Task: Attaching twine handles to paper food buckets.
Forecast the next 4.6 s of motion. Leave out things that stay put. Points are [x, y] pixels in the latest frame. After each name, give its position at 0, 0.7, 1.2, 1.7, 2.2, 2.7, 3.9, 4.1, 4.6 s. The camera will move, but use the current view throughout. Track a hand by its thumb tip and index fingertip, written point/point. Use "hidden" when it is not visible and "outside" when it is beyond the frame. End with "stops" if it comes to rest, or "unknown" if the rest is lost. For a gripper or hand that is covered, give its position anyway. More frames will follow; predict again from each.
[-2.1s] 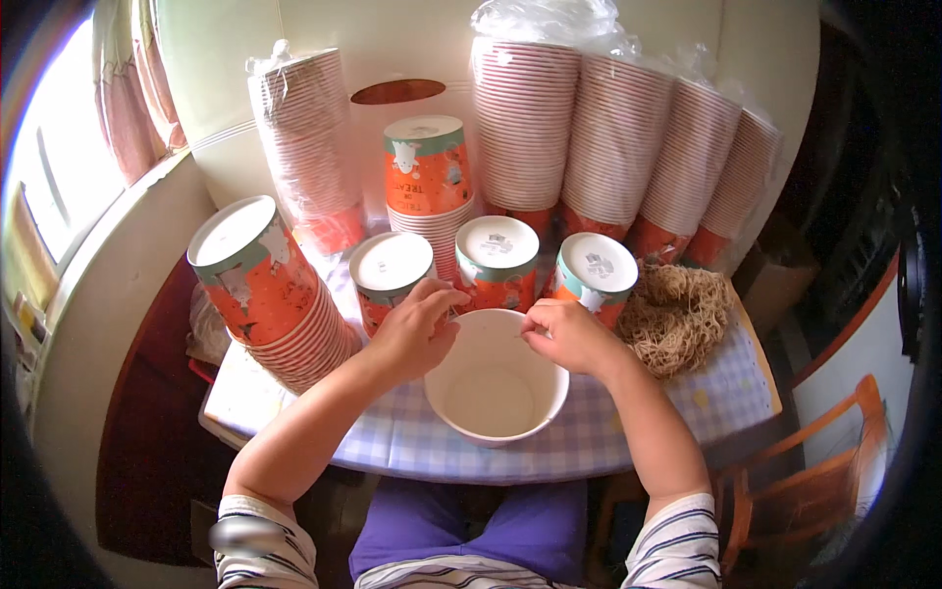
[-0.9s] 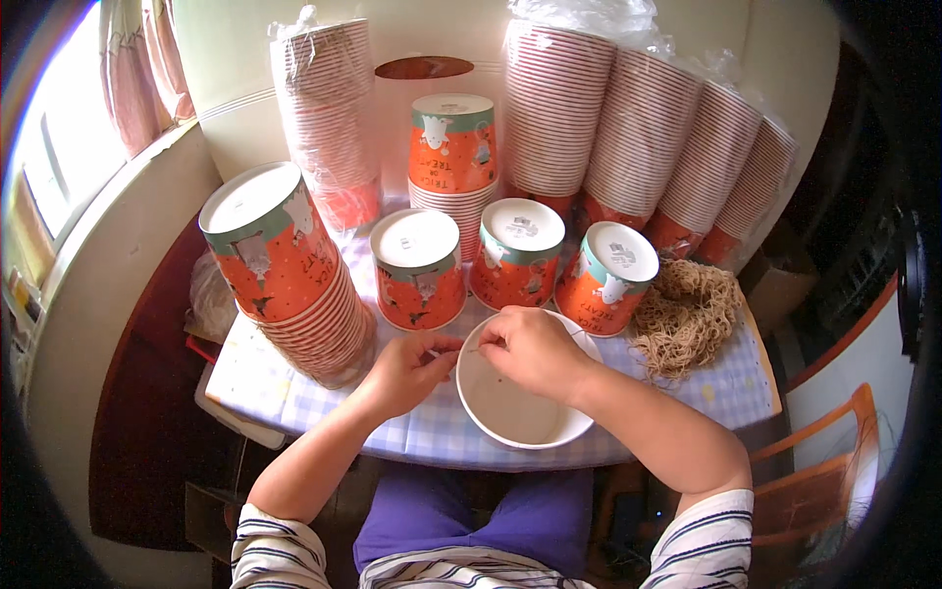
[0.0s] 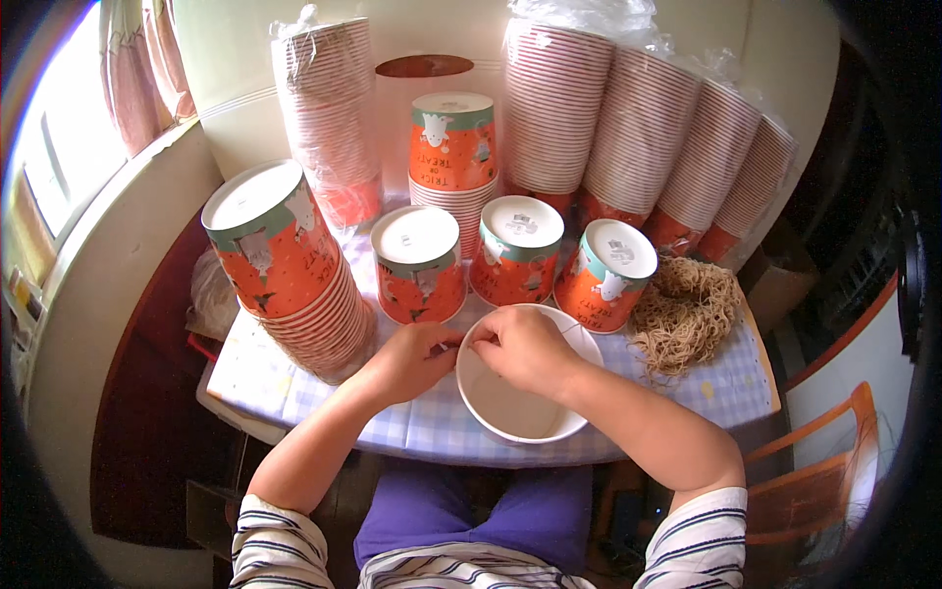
orange Halloween paper bucket: [528, 377] [529, 377] [530, 378] [500, 340] [457, 345] [446, 339] stops
strand of twine: [468, 346] [467, 346] [467, 351] [469, 395] [494, 391] [458, 396] [421, 393] [425, 380] [430, 374]
left hand: [459, 356]/[471, 345] [459, 354]/[469, 345] [450, 345]/[454, 352] [418, 407]/[425, 415] [436, 434]/[439, 438] [403, 401]/[411, 402] [426, 422]/[427, 416] stops
right hand: [478, 344]/[478, 341] [480, 345]/[484, 343] [474, 356]/[485, 340] [515, 419]/[499, 404] [522, 349]/[505, 339] [488, 397]/[472, 388] [453, 411]/[447, 397] [462, 414]/[461, 405] [465, 418]/[456, 401]

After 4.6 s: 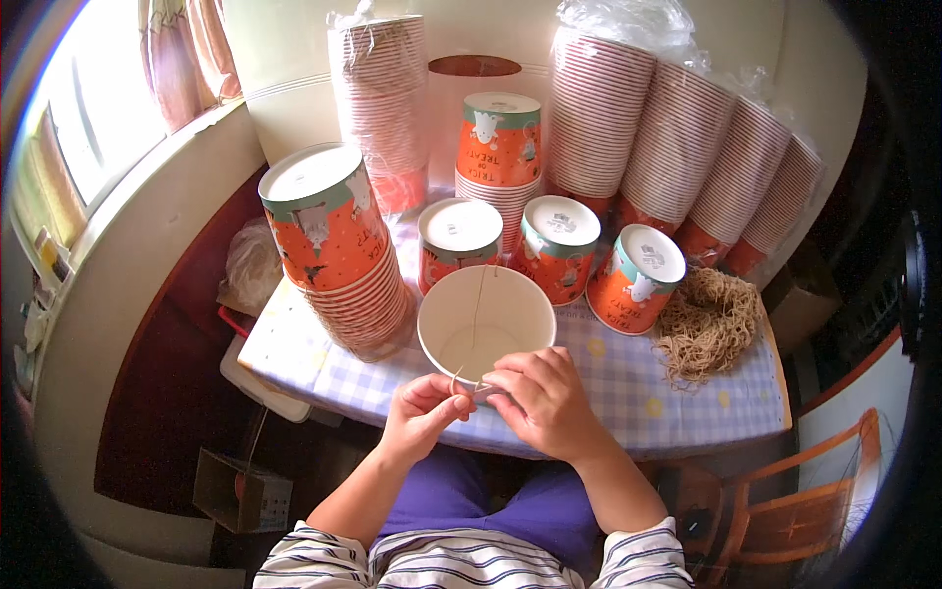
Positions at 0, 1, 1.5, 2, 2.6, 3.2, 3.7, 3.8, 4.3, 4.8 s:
orange Halloween paper bucket: [486, 325] [487, 327] [488, 326] [488, 327] [487, 327] [487, 328] [486, 328] [484, 328] [473, 326] [461, 328]
right hand: [498, 398]/[493, 380] [496, 415]/[498, 408] [497, 416]/[505, 407] [495, 411]/[499, 406] [495, 408]/[501, 397] [492, 406]/[495, 399] [487, 404]/[487, 395] [484, 404]/[484, 392] [481, 406]/[474, 397] [485, 396]/[477, 388]

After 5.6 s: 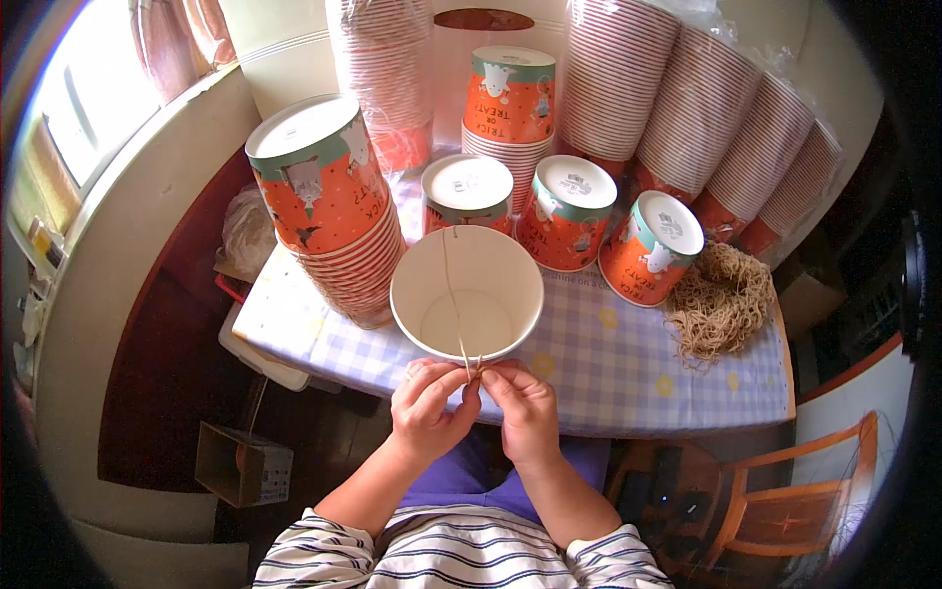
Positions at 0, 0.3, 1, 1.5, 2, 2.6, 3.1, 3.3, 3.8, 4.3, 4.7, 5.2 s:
orange Halloween paper bucket: [467, 296] [466, 296] [459, 299] [462, 298] [461, 296] [461, 296] [462, 296] [461, 296] [464, 296] [484, 296] [532, 297] [533, 298]
strand of twine: [461, 336] [460, 336] [456, 339] [454, 339] [450, 339] [451, 339] [451, 338] [451, 337] [453, 336] [449, 346] [487, 334] [496, 334]
left hand: [468, 380]/[470, 372] [465, 379]/[469, 374] [460, 391]/[462, 384] [459, 380]/[461, 380] [476, 392]/[471, 372] [468, 381]/[464, 374] [457, 379]/[463, 377] [457, 379]/[461, 381] [456, 384]/[458, 384] [460, 377]/[460, 378] [485, 371]/[489, 374] [490, 398]/[483, 393]
right hand: [487, 375]/[476, 369] [485, 375]/[477, 373] [486, 374]/[475, 368] [494, 369]/[487, 368] [484, 375]/[477, 372] [484, 370]/[481, 369] [481, 375]/[478, 369] [479, 373]/[476, 369] [480, 370]/[483, 367] [507, 376]/[504, 373] [522, 376]/[523, 377] [506, 386]/[503, 381]

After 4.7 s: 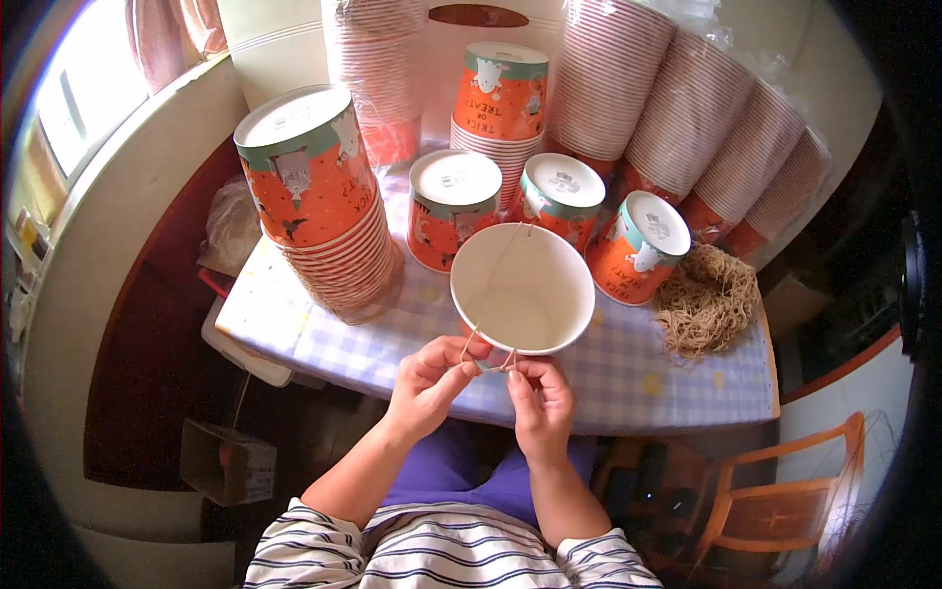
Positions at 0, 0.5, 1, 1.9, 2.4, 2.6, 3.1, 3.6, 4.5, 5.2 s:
orange Halloween paper bucket: [521, 293] [521, 294] [520, 292] [522, 294] [523, 294] [522, 292] [517, 291] [504, 306] [519, 270] [515, 284]
strand of twine: [475, 330] [484, 330] [489, 326] [473, 325] [473, 325] [472, 324] [470, 302] [452, 314] [544, 302] [508, 350]
left hand: [474, 367]/[477, 370] [478, 394]/[471, 390] [470, 401]/[465, 397] [488, 384]/[493, 372] [491, 392]/[500, 385] [491, 392]/[500, 383] [450, 320]/[433, 295] [441, 277]/[440, 263] [539, 406]/[556, 381] [448, 330]/[482, 306]
right hand: [510, 372]/[511, 373] [494, 383]/[490, 378] [511, 358]/[505, 355] [512, 363]/[510, 355] [515, 357]/[510, 353] [515, 355]/[508, 353] [570, 343]/[562, 341] [570, 312]/[549, 313] [573, 322]/[577, 314] [575, 322]/[553, 321]

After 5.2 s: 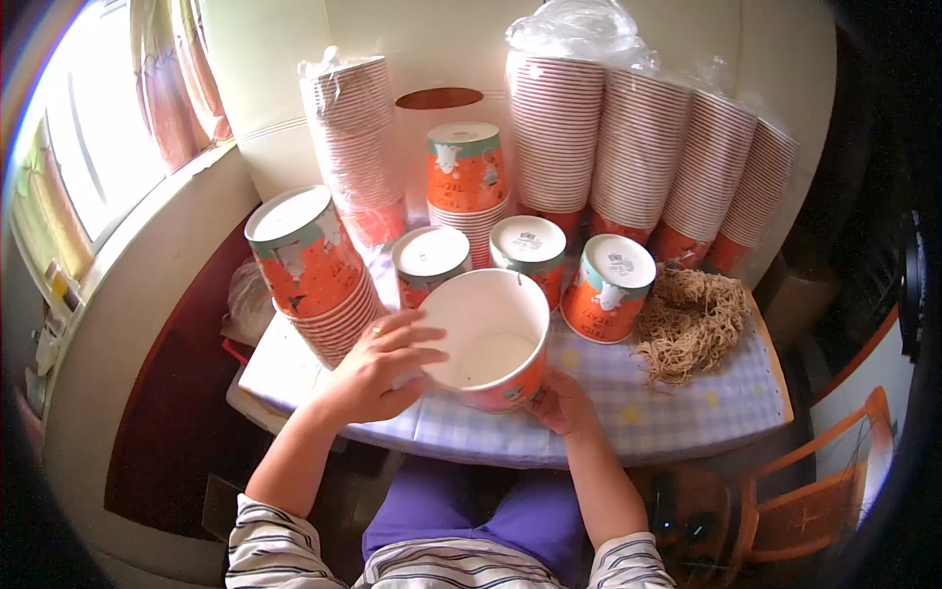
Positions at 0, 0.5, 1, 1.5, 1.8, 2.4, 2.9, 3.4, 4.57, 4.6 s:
orange Halloween paper bucket: [484, 337] [494, 360] [500, 353] [488, 348] [490, 348] [491, 349] [487, 352] [476, 357] [465, 338] [465, 338]
strand of twine: [493, 398] [473, 404] [478, 410] [482, 410] [484, 409] [483, 407] [475, 421] [502, 412] [509, 384] [508, 384]
left hand: [420, 378]/[444, 356] [455, 401]/[469, 392] [464, 409]/[472, 394] [475, 411]/[478, 401] [476, 413]/[482, 400] [474, 410]/[476, 399] [458, 407]/[465, 399] [434, 355]/[441, 338] [506, 391]/[502, 379] [504, 390]/[501, 380]
right hand: [552, 366]/[533, 369] [557, 401]/[562, 395] [478, 422]/[487, 413] [477, 419]/[483, 415] [481, 420]/[485, 414] [477, 420]/[486, 416] [489, 427]/[496, 421] [544, 367]/[548, 353] [512, 394]/[512, 393] [515, 393]/[514, 393]

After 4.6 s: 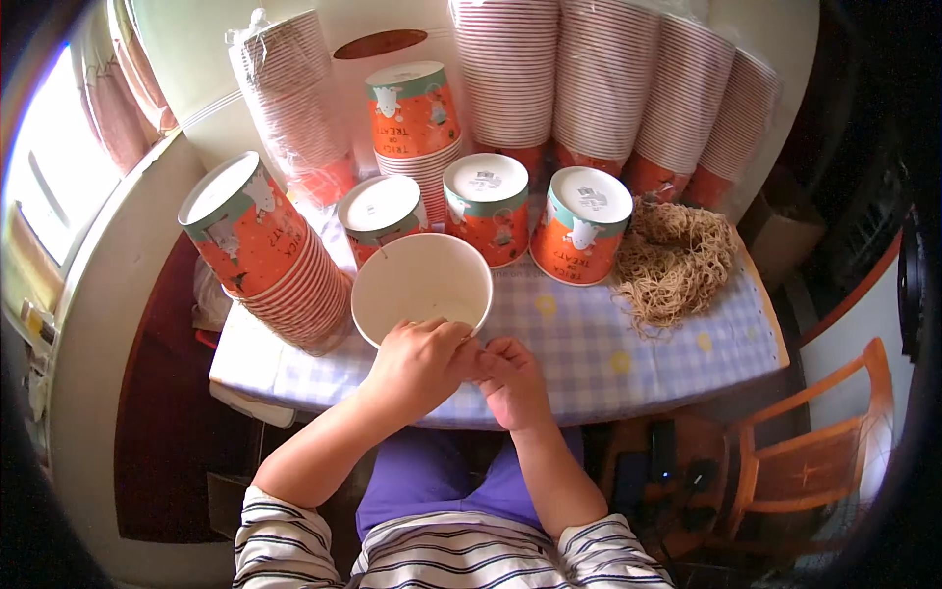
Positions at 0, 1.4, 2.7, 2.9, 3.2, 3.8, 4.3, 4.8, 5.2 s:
orange Halloween paper bucket: [421, 294] [424, 295] [430, 291] [438, 283] [443, 277] [395, 217] [220, 156] [227, 201] [232, 215]
strand of twine: [475, 342] [468, 345] [461, 370] [497, 341] [502, 329] [435, 294] [257, 181] [245, 240] [250, 245]
left hand: [471, 349]/[466, 338] [467, 348]/[454, 349] [424, 343]/[418, 329] [432, 347]/[426, 334] [443, 377]/[433, 364] [367, 360]/[346, 341] [366, 350]/[362, 341] [370, 351]/[369, 345] [372, 352]/[370, 345]
right hand: [484, 351]/[484, 350] [466, 360]/[468, 356] [497, 373]/[503, 366] [491, 361]/[509, 360] [511, 353]/[531, 349] [521, 251]/[519, 239] [283, 82]/[278, 77] [258, 127]/[255, 126] [269, 143]/[267, 150]

